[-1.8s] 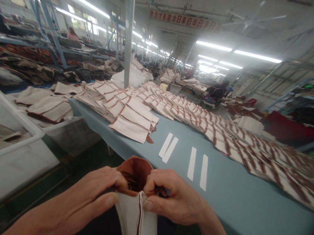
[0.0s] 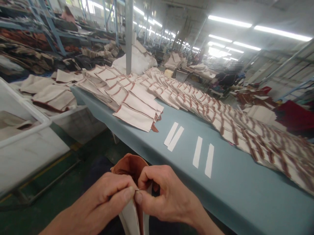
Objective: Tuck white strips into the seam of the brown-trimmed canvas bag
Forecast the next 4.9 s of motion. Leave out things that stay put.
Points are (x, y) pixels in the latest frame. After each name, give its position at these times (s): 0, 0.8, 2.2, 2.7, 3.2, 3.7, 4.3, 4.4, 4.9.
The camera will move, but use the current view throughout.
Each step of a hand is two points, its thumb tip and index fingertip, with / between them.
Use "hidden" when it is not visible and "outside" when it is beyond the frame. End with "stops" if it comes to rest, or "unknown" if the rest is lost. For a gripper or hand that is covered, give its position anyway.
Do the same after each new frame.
brown-trimmed canvas bag: (133, 199) (124, 195) (129, 211) (130, 207) (142, 199) (143, 198) (126, 203) (125, 204) (132, 205)
left hand: (135, 189)/(126, 209) (122, 187)/(114, 203) (122, 186)/(114, 207) unknown
right hand: (135, 197)/(144, 197) (132, 184)/(130, 189) (132, 199)/(141, 199) (139, 203)/(144, 205) (141, 214)/(147, 204) (146, 198)/(151, 200) (134, 207)/(146, 216) (129, 206)/(147, 214) (139, 207)/(138, 204)

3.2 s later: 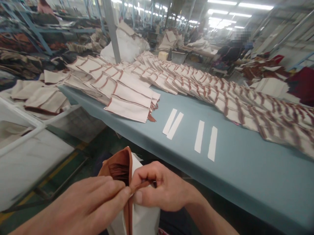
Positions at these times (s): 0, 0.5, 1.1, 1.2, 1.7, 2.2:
brown-trimmed canvas bag: (129, 198) (129, 196) (109, 204) (105, 207) (119, 205) (118, 196)
left hand: (109, 199)/(132, 197) (118, 188)/(134, 189) (117, 194)/(108, 212) (111, 197)/(109, 211) (112, 203)/(117, 186) (113, 167)/(107, 188)
right hand: (123, 217)/(136, 201) (123, 201)/(141, 196) (117, 209)/(133, 216) (106, 212)/(134, 214) (123, 207)/(129, 201) (132, 176)/(135, 184)

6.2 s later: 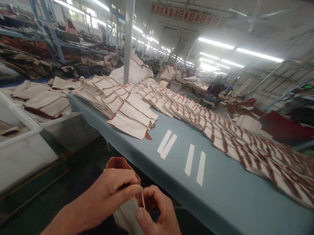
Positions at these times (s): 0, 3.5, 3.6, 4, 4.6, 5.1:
brown-trimmed canvas bag: (128, 202) hidden hidden (106, 203) (115, 199) (120, 200)
white strip: (164, 142) (136, 185) (134, 187) (127, 184) (137, 185) (139, 178)
right hand: (133, 209)/(136, 205) (136, 178)/(135, 186) (135, 179)/(134, 183) (137, 187)/(127, 191) (144, 175)/(137, 180) (142, 174)/(135, 182)

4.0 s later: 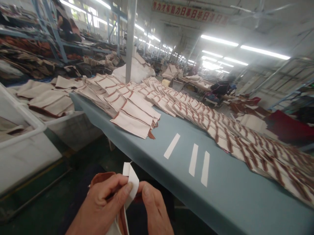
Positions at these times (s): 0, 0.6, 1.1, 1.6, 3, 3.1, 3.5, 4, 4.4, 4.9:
brown-trimmed canvas bag: (112, 204) (120, 199) (126, 200) (121, 204) (122, 212) (121, 215) (102, 221) (124, 191) (128, 201) (124, 200)
white strip: (132, 184) (142, 185) (145, 178) (144, 173) (138, 184) (139, 184) (128, 208) (145, 212) (136, 188) (132, 187)
left hand: (130, 186)/(132, 195) (139, 183)/(133, 202) (142, 185)/(144, 193) (136, 179)/(137, 182) (137, 176)/(132, 190) (131, 174)/(125, 192) (113, 206)/(107, 227) (124, 179)/(131, 190) (130, 176)/(134, 188) (127, 178)/(134, 190)
right hand: (142, 188)/(131, 191) (150, 176)/(143, 181) (148, 175)/(140, 183) (153, 173)/(147, 177) (141, 175)/(140, 186) (141, 175)/(140, 187) (130, 198)/(129, 212) (144, 200)/(148, 215) (138, 183)/(141, 194) (134, 181)/(137, 191)

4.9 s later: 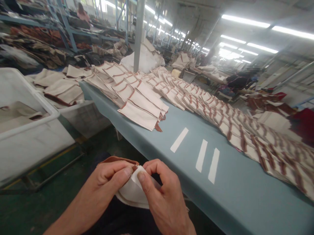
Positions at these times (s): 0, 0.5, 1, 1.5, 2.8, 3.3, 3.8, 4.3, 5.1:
brown-trimmed canvas bag: (130, 189) (128, 189) (127, 195) (127, 204) (116, 183) (119, 184) (119, 188) (113, 210) (113, 213)
white strip: (138, 178) (137, 178) (134, 181) (134, 186) (139, 201) (141, 204) (139, 215) (124, 222) (114, 230)
left hand: (134, 168)/(140, 180) (131, 169)/(139, 177) (131, 172)/(137, 183) (130, 180)/(135, 189) (127, 180)/(135, 181) (133, 179)/(139, 184) (135, 182)/(132, 195) (131, 195)/(122, 205) (132, 188)/(119, 200)
right hand: (141, 172)/(143, 182) (141, 172)/(141, 182) (139, 173)/(141, 186) (136, 177)/(140, 192) (134, 174)/(138, 187) (138, 172)/(139, 185) (144, 170)/(136, 184) (140, 183)/(137, 178) (133, 186)/(135, 196)

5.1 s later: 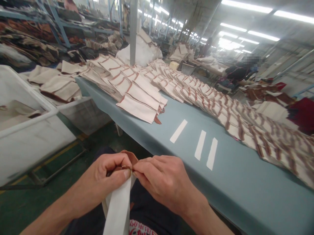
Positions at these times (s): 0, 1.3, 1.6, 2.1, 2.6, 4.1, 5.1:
brown-trimmed canvas bag: (117, 193) (129, 197) (129, 199) (129, 199) (132, 194) (133, 196) (135, 193)
white strip: (118, 206) (141, 205) (140, 210) (142, 209) (145, 204) (148, 202) (148, 199)
left hand: (133, 171)/(122, 182) (145, 174)/(139, 183) (146, 176)/(142, 180) (146, 172)/(142, 175) (137, 161)/(136, 173) (140, 168)/(138, 177) (138, 169)/(139, 176)
right hand: (134, 168)/(136, 178) (134, 180)/(152, 178) (131, 183)/(155, 181) (131, 181)/(152, 180) (134, 179)/(148, 179) (142, 173)/(147, 178) (143, 170)/(146, 177)

